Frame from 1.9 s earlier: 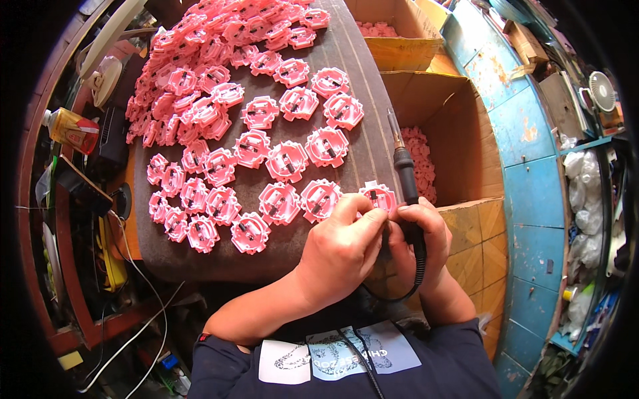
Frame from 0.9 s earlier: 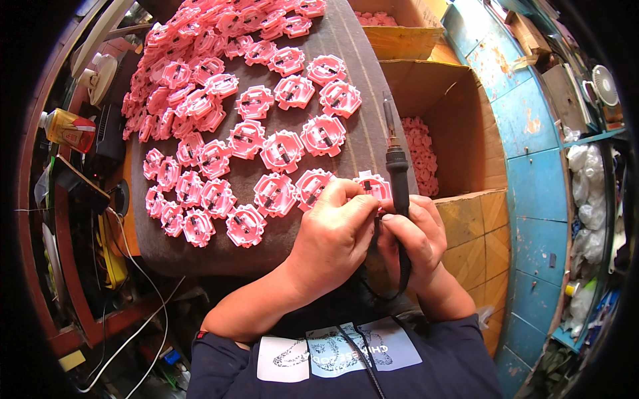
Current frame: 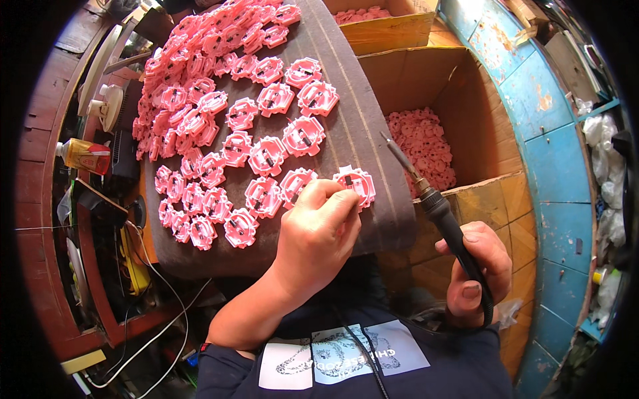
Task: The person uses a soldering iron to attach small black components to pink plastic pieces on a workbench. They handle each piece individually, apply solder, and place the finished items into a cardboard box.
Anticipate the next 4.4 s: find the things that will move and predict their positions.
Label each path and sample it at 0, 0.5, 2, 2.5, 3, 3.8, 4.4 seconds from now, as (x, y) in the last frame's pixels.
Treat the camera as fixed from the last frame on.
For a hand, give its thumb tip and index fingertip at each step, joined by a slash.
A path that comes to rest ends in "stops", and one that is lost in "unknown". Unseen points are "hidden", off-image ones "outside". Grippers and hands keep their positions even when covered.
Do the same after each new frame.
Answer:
black soldering iron: (437, 207) (423, 246) (434, 237) (429, 209) (437, 181) (405, 159) (398, 165)
pink plastic piece: (354, 188) (358, 188) (354, 189) (352, 189) (346, 189) (324, 172) (324, 172)
pink plastic piece: (298, 187) (298, 187) (298, 187) (298, 187) (298, 187) (303, 188) (329, 214)
left hand: (353, 207)/(358, 198) (349, 208)/(356, 200) (351, 210)/(355, 199) (352, 211)/(357, 200) (355, 210)/(359, 202) (320, 215)/(318, 199) (330, 247)/(333, 232)
right hand: (459, 296)/(469, 237) (448, 295)/(448, 264) (460, 294)/(462, 257) (439, 280)/(451, 241) (405, 247)/(412, 229) (369, 228)/(376, 207) (357, 229)/(361, 218)

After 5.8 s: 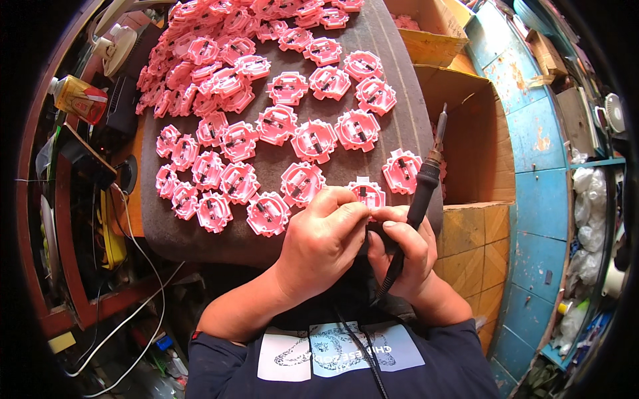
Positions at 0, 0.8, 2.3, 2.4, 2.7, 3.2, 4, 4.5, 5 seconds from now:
black soldering iron: (426, 182) (419, 265) (446, 218) (439, 212) (422, 185) (410, 174) (409, 169) (445, 156) (418, 177)
pink plastic piece: (402, 172) (402, 172) (402, 172) (402, 172) (402, 172) (402, 172) (402, 172) (423, 156) (425, 159)
pink plastic piece: (365, 198) (364, 199) (364, 199) (364, 199) (363, 200) (364, 199) (362, 201) (388, 175) (388, 173)
pink plastic piece: (303, 184) (303, 184) (303, 184) (303, 184) (303, 184) (303, 184) (303, 184) (325, 194) (357, 203)
left hand: (361, 220)/(367, 209) (356, 225)/(364, 213) (356, 226)/(364, 214) (356, 226)/(365, 214) (360, 225)/(366, 212) (360, 225)/(370, 208) (354, 229)/(356, 212) (326, 219)/(330, 191) (338, 238)/(361, 219)
right hand: (370, 234)/(386, 224) (419, 308)/(438, 285) (422, 267)/(440, 252) (412, 255)/(426, 243) (372, 232)/(396, 215) (368, 229)/(384, 201) (367, 225)/(384, 198) (391, 201)/(413, 177) (377, 221)/(394, 210)

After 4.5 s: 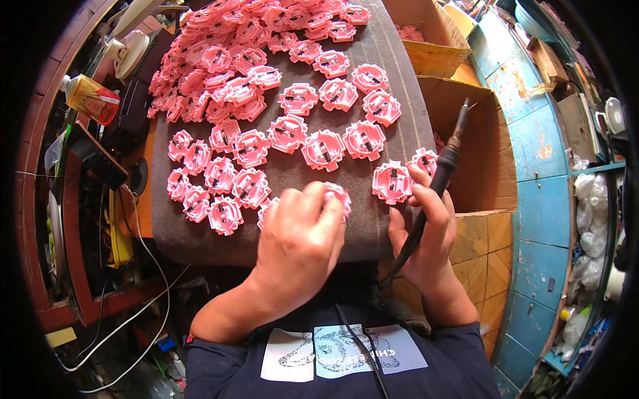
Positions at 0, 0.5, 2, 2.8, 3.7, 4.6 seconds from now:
black soldering iron: (446, 165) (421, 184) (410, 203) (434, 250) (411, 277) (413, 212)
pink plastic piece: (332, 200) (363, 209) stops
left hand: (333, 224)/(337, 197) (345, 243)/(367, 224) (360, 230)/(366, 217) (357, 234)/(363, 223) stops
right hand: (395, 208)/(416, 185) (381, 226)/(398, 216) (369, 245)/(382, 239) (418, 303)/(438, 270) (408, 302)/(421, 289) (390, 244)/(397, 232)

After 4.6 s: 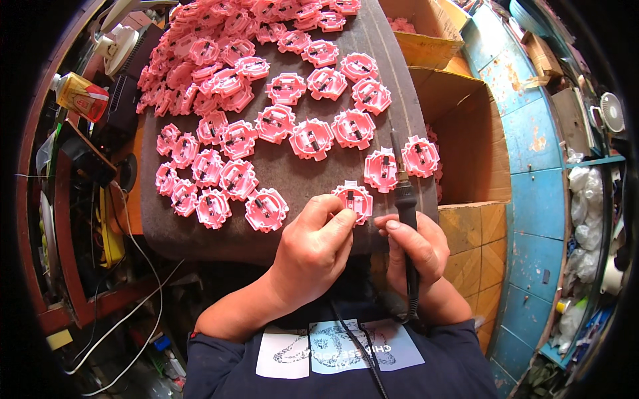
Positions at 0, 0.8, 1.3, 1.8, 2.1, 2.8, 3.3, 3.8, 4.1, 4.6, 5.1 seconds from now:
black soldering iron: (405, 201) (411, 190) (388, 171) (416, 150) (442, 163) (414, 172) (405, 178) (411, 167) (413, 168) (412, 195) (432, 208)
pink plastic piece: (420, 157) (420, 157) (420, 157) (434, 155) hidden hidden hidden hidden hidden hidden hidden
pink plastic piece: (382, 170) (382, 170) (382, 170) (403, 148) hidden hidden hidden hidden hidden hidden hidden
pink plastic piece: (351, 202) (352, 202) (352, 202) (375, 176) (400, 156) stops
pink plastic piece: (310, 139) (310, 139) (310, 139) (316, 139) (341, 192) (356, 198) (355, 191) (358, 195) stops
left hand: (347, 227)/(354, 214) (350, 228)/(355, 212) (348, 228)/(356, 211) (318, 164)/(316, 153) (334, 224)/(349, 201) (357, 231)/(362, 209) (350, 224)/(362, 203) (358, 223)/(366, 205) (359, 221)/(364, 205) stops
right hand: (382, 235)/(388, 222) (356, 232)/(375, 207) (352, 229)/(358, 189) (378, 196)/(383, 163) (389, 204)/(404, 175) (377, 215)/(382, 196) (368, 216)/(372, 202) (371, 217)/(384, 192) (374, 216)/(381, 192) (366, 232)/(377, 218) (404, 291)/(434, 220)

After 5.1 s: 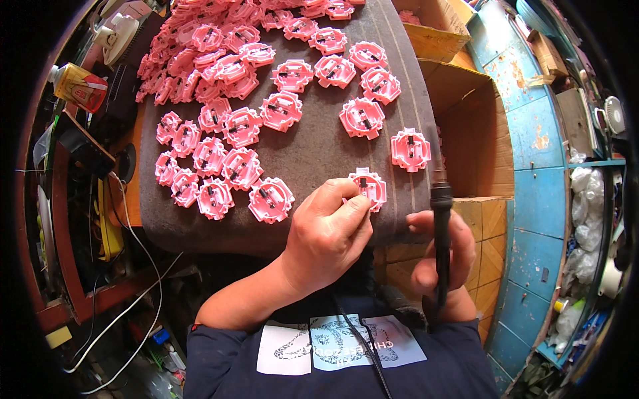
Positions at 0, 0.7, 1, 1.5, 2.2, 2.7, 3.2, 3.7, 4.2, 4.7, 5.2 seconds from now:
black soldering iron: (441, 201) (416, 256) (416, 256) (417, 256) (444, 150) (348, 67) (443, 53) (451, 167) (430, 178) (444, 177) (421, 179)
pink plastic piece: (365, 190) (365, 188) (365, 188) (365, 188) (364, 188) (364, 190) (366, 188) (350, 154) stops
pink plastic piece: (361, 118) (361, 118) (361, 118) (361, 118) (361, 118) (361, 118) (400, 125) (397, 204) (387, 198) (393, 193) (380, 191)
left hand: (364, 215)/(369, 200) (360, 212)/(367, 201) (360, 212)/(367, 201) (361, 212)/(368, 201) (361, 212)/(366, 201) (356, 215)/(373, 195) (365, 213)/(371, 199) (373, 234)/(389, 213) (373, 198)/(377, 172) (381, 221)/(390, 205) (375, 226)/(387, 206)
right hand: (411, 286)/(443, 214) (414, 277)/(425, 264) (415, 277)/(427, 263) (416, 278)/(430, 262) (415, 187)/(420, 169) (356, 99)/(332, 72) (414, 108)/(425, 66) (407, 214)/(434, 180) (398, 218)/(410, 203) (406, 211)/(419, 195) (389, 219)/(401, 201)

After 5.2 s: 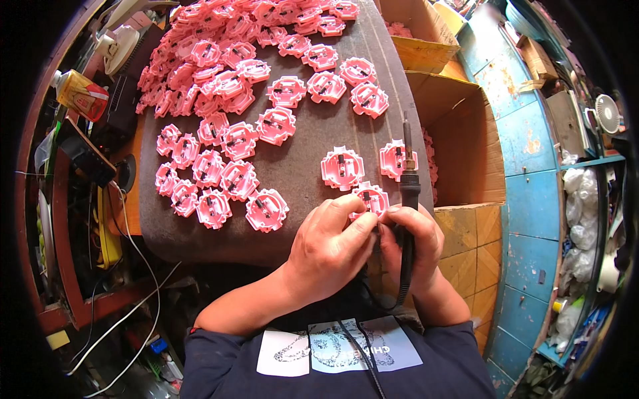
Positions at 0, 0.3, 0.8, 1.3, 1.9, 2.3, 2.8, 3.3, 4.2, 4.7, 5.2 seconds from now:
black soldering iron: (409, 188) (411, 187) (428, 201) (407, 202) (421, 264) (415, 263) (412, 264) (410, 264) (448, 180) (415, 86) (414, 69)
pink plastic piece: (369, 99) (369, 99) (369, 99) (369, 99) (369, 99) (369, 99) (369, 99) (369, 99) (369, 99) (369, 99) (389, 98)
left hand: (367, 234)/(378, 214) (365, 226)/(378, 211) (368, 225)/(375, 212) (365, 223)/(369, 210) (361, 219)/(367, 210) (360, 219)/(366, 212) (361, 219)/(368, 211) (360, 219)/(368, 211) (361, 217)/(366, 210) (364, 220)/(369, 210) (368, 221)/(371, 208)
right hand: (380, 227)/(390, 209) (385, 224)/(393, 209) (386, 231)/(404, 221) (375, 234)/(388, 221) (414, 291)/(425, 270) (408, 286)/(418, 268) (411, 282)/(414, 268) (409, 281)/(410, 270) (422, 216)/(437, 189) (388, 134)/(403, 91) (383, 114)/(406, 69)

